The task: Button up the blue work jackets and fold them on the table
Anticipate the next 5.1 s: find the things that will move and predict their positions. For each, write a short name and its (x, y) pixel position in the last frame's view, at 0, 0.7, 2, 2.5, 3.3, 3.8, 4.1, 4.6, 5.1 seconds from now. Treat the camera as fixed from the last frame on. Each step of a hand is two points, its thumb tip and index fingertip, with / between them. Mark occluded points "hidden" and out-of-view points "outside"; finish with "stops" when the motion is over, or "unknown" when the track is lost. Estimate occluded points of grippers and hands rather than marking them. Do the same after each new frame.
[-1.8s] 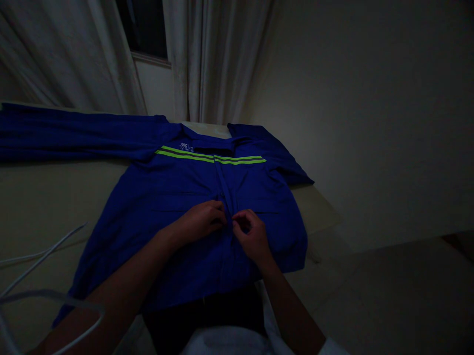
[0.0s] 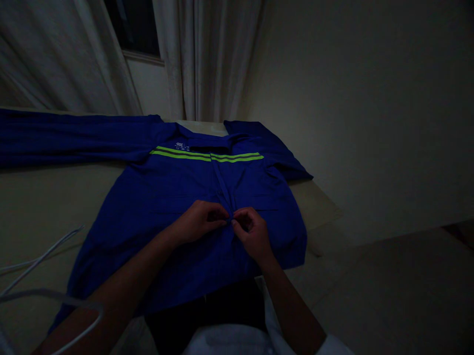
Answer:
left hand: (226, 223)/(228, 220) (220, 228)/(222, 227) (218, 229)/(223, 228) (216, 231)/(221, 229) (220, 223)/(217, 223) (222, 220)/(215, 225) (223, 219)/(218, 222) (224, 221)/(222, 221) (225, 220)/(224, 225)
right hand: (234, 221)/(234, 218) (233, 224)/(229, 222) (231, 231)/(226, 229) (226, 232)/(225, 228) (228, 218)/(230, 219) stops

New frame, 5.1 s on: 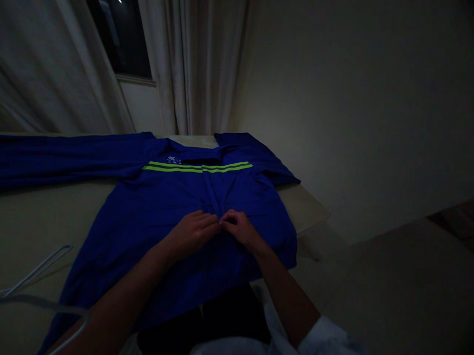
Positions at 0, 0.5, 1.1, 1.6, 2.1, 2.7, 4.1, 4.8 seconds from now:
blue work jacket with neon stripes: (199, 212) (198, 213) (198, 212) (198, 213) (198, 213) (202, 225) (210, 236) (210, 232)
left hand: (217, 228)/(216, 233) (217, 230)/(216, 231) (218, 230)/(213, 231) (215, 230)/(213, 230) (216, 225)/(213, 230) (206, 267)/(209, 263) (220, 306)/(216, 301) (225, 306)/(219, 318)
right hand: (219, 224)/(219, 226) (216, 227)/(217, 228) (219, 227)/(220, 227) (219, 225)/(219, 227) (219, 232)/(221, 224) (227, 265)/(223, 250) (234, 287)/(234, 269) (232, 301)/(227, 300)

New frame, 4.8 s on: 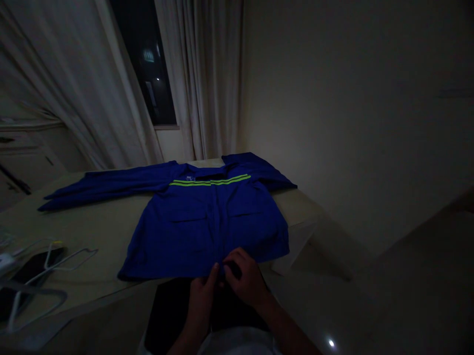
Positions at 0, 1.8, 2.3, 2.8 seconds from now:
left hand: (220, 265)/(219, 284) (179, 155)/(175, 154) (196, 191)/(203, 181) unknown
right hand: (227, 267)/(224, 265) (237, 199)/(239, 192) stops

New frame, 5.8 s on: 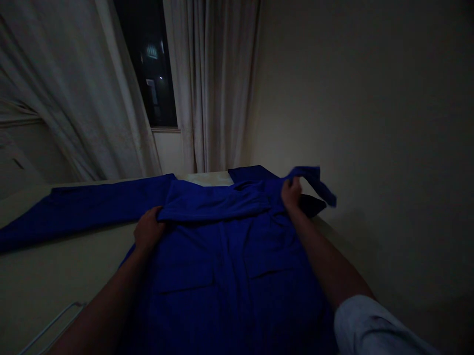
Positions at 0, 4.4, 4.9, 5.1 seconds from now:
blue work jacket with neon stripes: (226, 256) (282, 195) (286, 200) (286, 200)
blue work jacket with neon stripes: (93, 206) (93, 206) (106, 205) (116, 204)
left hand: (163, 218)/(161, 207) (236, 291)/(239, 286) (172, 210)/(165, 205) (169, 206)/(168, 207)
right hand: (270, 183)/(269, 179) (246, 202)/(245, 195) (241, 254)/(238, 234) (241, 252)/(240, 232)

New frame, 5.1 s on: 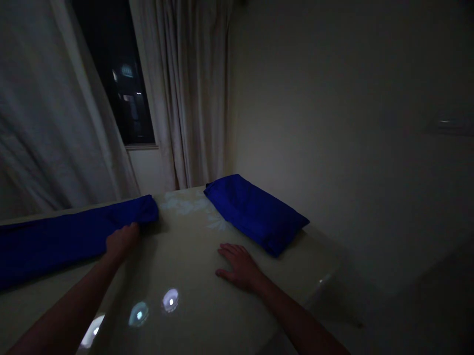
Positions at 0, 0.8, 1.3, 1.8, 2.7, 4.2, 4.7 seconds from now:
blue work jacket with neon stripes: (70, 240) (165, 279) (158, 350) (172, 327) (190, 293) (191, 284) (207, 265)
left hand: (139, 231)/(140, 232) (99, 264)/(98, 261) (86, 302)/(77, 292) (124, 268)/(111, 261) (128, 256)/(122, 249) (105, 229)/(89, 235) (181, 211)/(180, 202)
right hand: (217, 271)/(216, 249) (242, 247)/(238, 231) (238, 253)/(241, 245) (219, 221)/(218, 214) unknown

